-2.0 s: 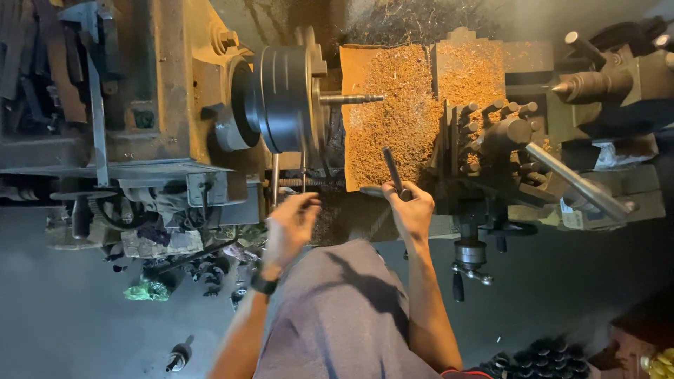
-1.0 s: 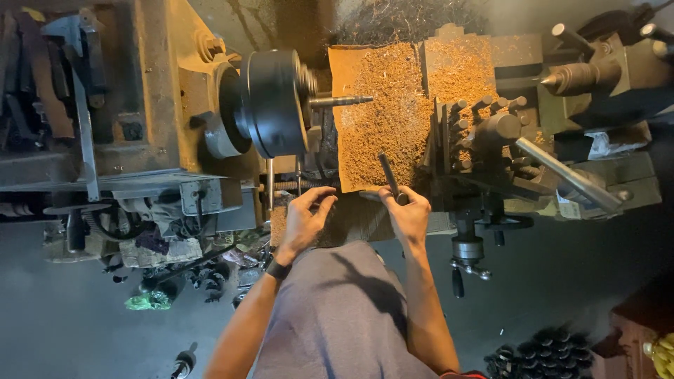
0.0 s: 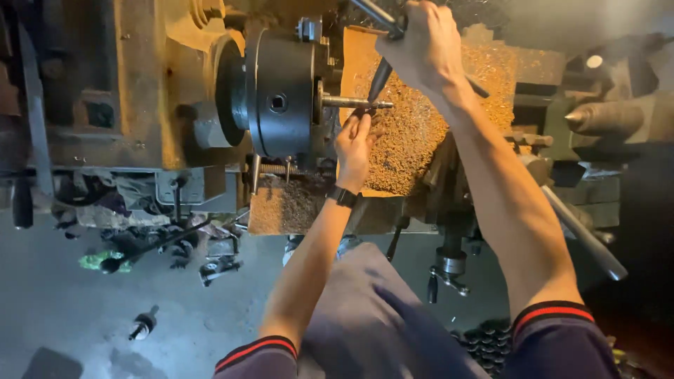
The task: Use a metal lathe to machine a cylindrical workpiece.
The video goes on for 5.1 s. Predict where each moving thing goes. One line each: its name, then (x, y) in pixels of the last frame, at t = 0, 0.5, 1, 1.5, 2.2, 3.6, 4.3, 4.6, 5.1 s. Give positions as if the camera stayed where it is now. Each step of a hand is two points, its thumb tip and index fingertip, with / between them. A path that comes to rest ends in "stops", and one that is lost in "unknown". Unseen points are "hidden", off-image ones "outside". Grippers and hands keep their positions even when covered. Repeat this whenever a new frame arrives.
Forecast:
T-handle chuck key: (398, 35) (386, 26) (387, 23) (398, 153) (393, 144) (403, 214) (400, 215) (400, 213) (416, 205)
round lathe chuck: (286, 95) (286, 95) (286, 95) (286, 95) (286, 95) (286, 95) (286, 95) (286, 95) (291, 112)
left hand: (367, 118)/(372, 116) (366, 114)/(369, 114) (362, 116)/(366, 118) (337, 211)/(341, 207) (320, 222)/(323, 218) (190, 219)/(174, 198) (270, 178)/(266, 166) (316, 154)/(293, 118) (323, 126)/(297, 82)
right hand: (394, 35)/(405, 36) (376, 22)/(380, 5) (404, 18)/(407, 15) (385, 147)/(386, 153) (381, 136)/(381, 139) (390, 207)/(388, 210) (385, 210)/(384, 209) (385, 209)/(384, 207) (403, 195)/(402, 196)

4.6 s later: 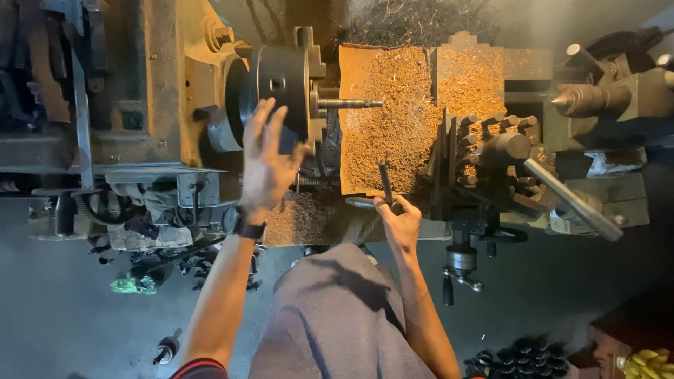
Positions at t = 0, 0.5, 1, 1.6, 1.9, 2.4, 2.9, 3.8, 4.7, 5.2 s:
T-handle chuck key: (392, 203) (406, 195) (417, 77) (366, 29) (360, 35) (383, 34) (397, 195) (386, 203) (383, 194) (388, 187)
steel shaft workpiece: (350, 104) (350, 104) (350, 104) (347, 96) (342, 94) (343, 94) (333, 92) stops
small black switch lever: (196, 203) (196, 203) (196, 203) (196, 203) (196, 203) (196, 203) (195, 199) (184, 193) stops
left hand: (304, 144)/(280, 111) (312, 120)/(285, 79) (331, 70)/(321, 63) (352, 103)/(354, 96) (352, 103)/(354, 97) (351, 109)/(355, 103) (202, 200)/(186, 205) (197, 202)/(177, 186) (283, 192)/(285, 185) (248, 167)/(257, 163)
right hand: (377, 200)/(377, 198) (393, 185)/(393, 186) (405, 66)/(416, 83) (363, 31)/(369, 27) (360, 34)/(365, 35) (375, 26)/(380, 36) (385, 187)/(385, 192) (372, 196)/(372, 200) (369, 187)/(370, 189) (372, 175)/(373, 183)

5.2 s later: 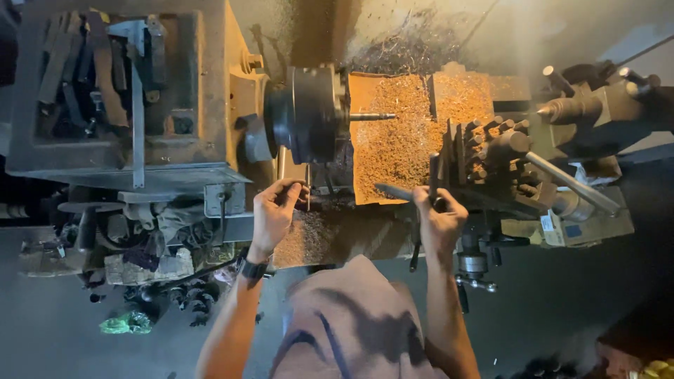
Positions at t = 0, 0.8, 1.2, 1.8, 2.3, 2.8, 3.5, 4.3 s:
T-handle chuck key: (432, 200) (344, 148) (321, 70) (311, 79) (305, 96) (314, 105) (316, 73) (311, 100)
steel shaft workpiece: (371, 117) (371, 117) (371, 117) (371, 117) (371, 117) (381, 136) (383, 129) (379, 133)
left hand: (297, 187)/(304, 183) (266, 182)/(264, 166) (312, 72)/(305, 33) (312, 72)/(278, 62) (295, 92)/(273, 72) (277, 83)/(240, 67) (272, 131)/(263, 117) (334, 2)/(318, 27)
right hand: (417, 190)/(416, 198) (330, 138)/(336, 138) (319, 73)/(327, 60) (439, 125)/(434, 110) (410, 135)/(403, 142) (357, 128)/(350, 142) (365, 121)/(359, 139) (353, 131)/(350, 145)

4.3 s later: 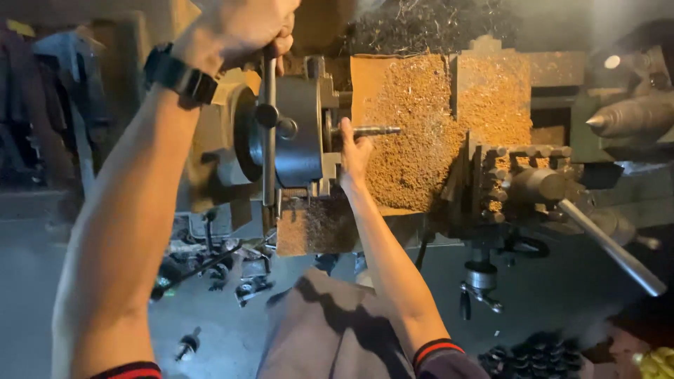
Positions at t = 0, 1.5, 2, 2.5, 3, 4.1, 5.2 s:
steel shaft workpiece: (370, 131) (405, 139) stops
small metal part with thin stem: hidden (313, 300) (307, 259) (320, 206) hidden hidden hidden
cross-slide crank with silver dial: (480, 293) (480, 293) (480, 293) (480, 293) (480, 293) (423, 321) hidden
black carriage handwheel: (521, 246) (521, 246) (521, 246) (521, 246) (521, 246) (501, 302) (527, 267)
left hand: outside/(268, 25) (314, 309)/(313, 280) (320, 265)/(314, 251) (325, 199)/(318, 195) (329, 243)/(326, 241) (428, 337)/(419, 335) unknown
right hand: (343, 124)/(341, 140) (324, 305)/(315, 286) (318, 267)/(311, 254) outside/(420, 367) (505, 305)/(505, 305) (410, 245)/(407, 241) (475, 316)/(469, 307)

